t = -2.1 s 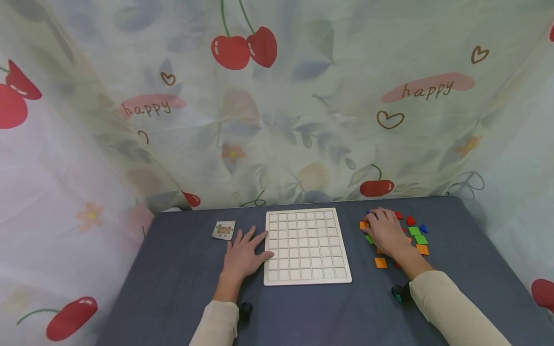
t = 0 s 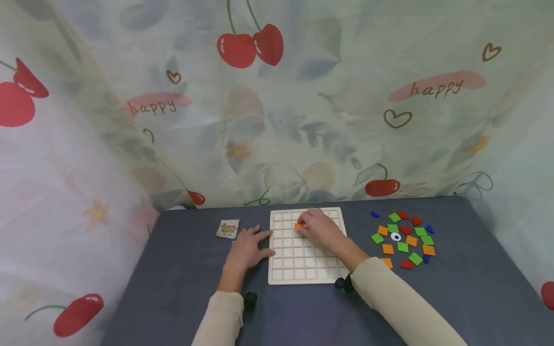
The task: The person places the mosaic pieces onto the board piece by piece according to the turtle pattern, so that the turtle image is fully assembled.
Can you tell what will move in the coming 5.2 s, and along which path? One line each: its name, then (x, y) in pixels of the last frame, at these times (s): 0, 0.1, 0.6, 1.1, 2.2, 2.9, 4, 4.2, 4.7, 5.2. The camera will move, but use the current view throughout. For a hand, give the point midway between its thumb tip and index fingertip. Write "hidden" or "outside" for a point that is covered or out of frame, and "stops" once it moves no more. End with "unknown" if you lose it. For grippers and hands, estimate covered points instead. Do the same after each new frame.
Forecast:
orange square tile: (299, 227) (296, 227) (281, 231) stops
green square tile: (377, 238) (377, 238) (377, 238) (377, 238) (377, 238) (377, 238) (377, 238) (377, 238) (377, 237) (366, 227)
right hand: (298, 225) (294, 226) (280, 229) (276, 231) (301, 226) (324, 227) (365, 232) (369, 234) (370, 235) (359, 227)

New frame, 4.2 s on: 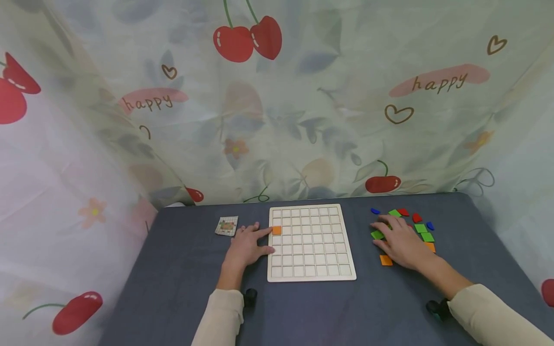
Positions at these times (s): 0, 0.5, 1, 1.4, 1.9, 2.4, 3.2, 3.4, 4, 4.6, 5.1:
green square tile: (377, 235) (377, 234) (366, 225) (347, 222) (324, 223) (304, 224) (288, 227) stops
right hand: (369, 231) (370, 233) (359, 224) (340, 221) (319, 223) (300, 224) (284, 227) (284, 228) (284, 227) (288, 227) (304, 231)

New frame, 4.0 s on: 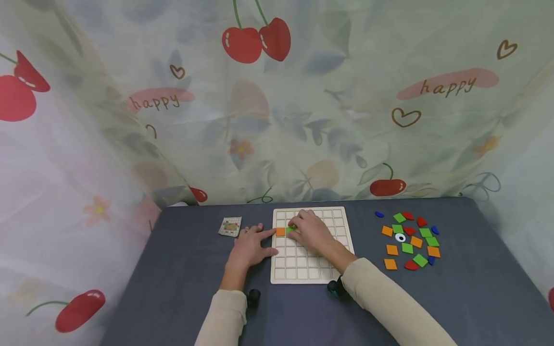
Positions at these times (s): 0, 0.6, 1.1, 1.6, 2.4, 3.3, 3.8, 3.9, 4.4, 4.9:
orange square tile: (388, 231) (388, 231) (388, 231) (388, 231) hidden (387, 231) (382, 227) (379, 226) (354, 226) (328, 232)
right hand: (288, 229) (292, 229) (308, 232) (331, 232) (368, 228) (381, 228) (375, 226) (373, 225) (349, 225) (324, 231)

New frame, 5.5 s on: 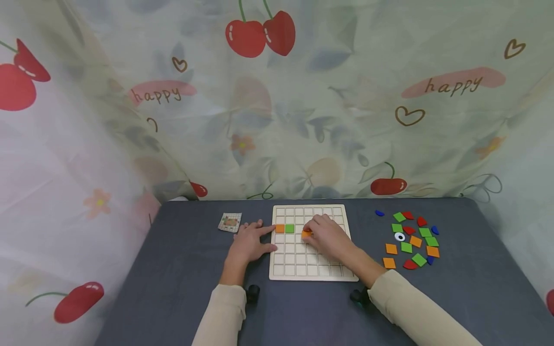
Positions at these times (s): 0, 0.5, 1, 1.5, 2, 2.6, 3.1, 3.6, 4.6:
orange square tile: (306, 235) (293, 236) stops
right hand: (304, 233) (289, 234) (287, 235) (287, 235) (289, 231) (309, 228) (336, 228) (367, 227) (390, 233)

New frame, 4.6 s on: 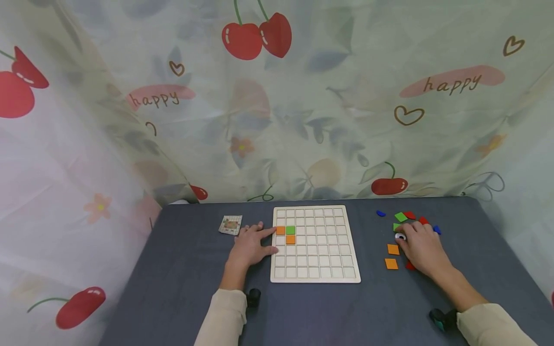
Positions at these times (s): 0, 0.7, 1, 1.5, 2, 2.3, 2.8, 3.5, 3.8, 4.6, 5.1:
round white eye piece: (400, 236) (391, 234) (383, 230) (361, 228) (341, 219) (327, 219) (304, 217) (284, 218) (283, 220) stops
right hand: (392, 234) (383, 232) (375, 227) (352, 225) (336, 217) (322, 217) (299, 217) (280, 217) (280, 219) (282, 218) (289, 218)

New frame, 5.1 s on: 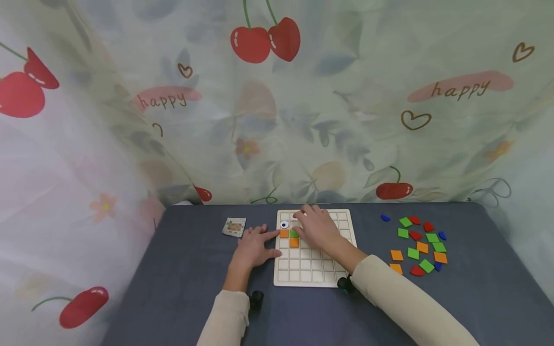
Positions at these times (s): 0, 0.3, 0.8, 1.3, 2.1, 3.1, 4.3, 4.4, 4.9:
orange square tile: (396, 255) (396, 255) (396, 255) (396, 255) (396, 255) (384, 246) (314, 242) (310, 242) (304, 243)
right hand: (293, 220) (299, 223) (322, 229) (349, 233) (384, 247) (379, 245) (313, 239) (309, 240) (303, 241)

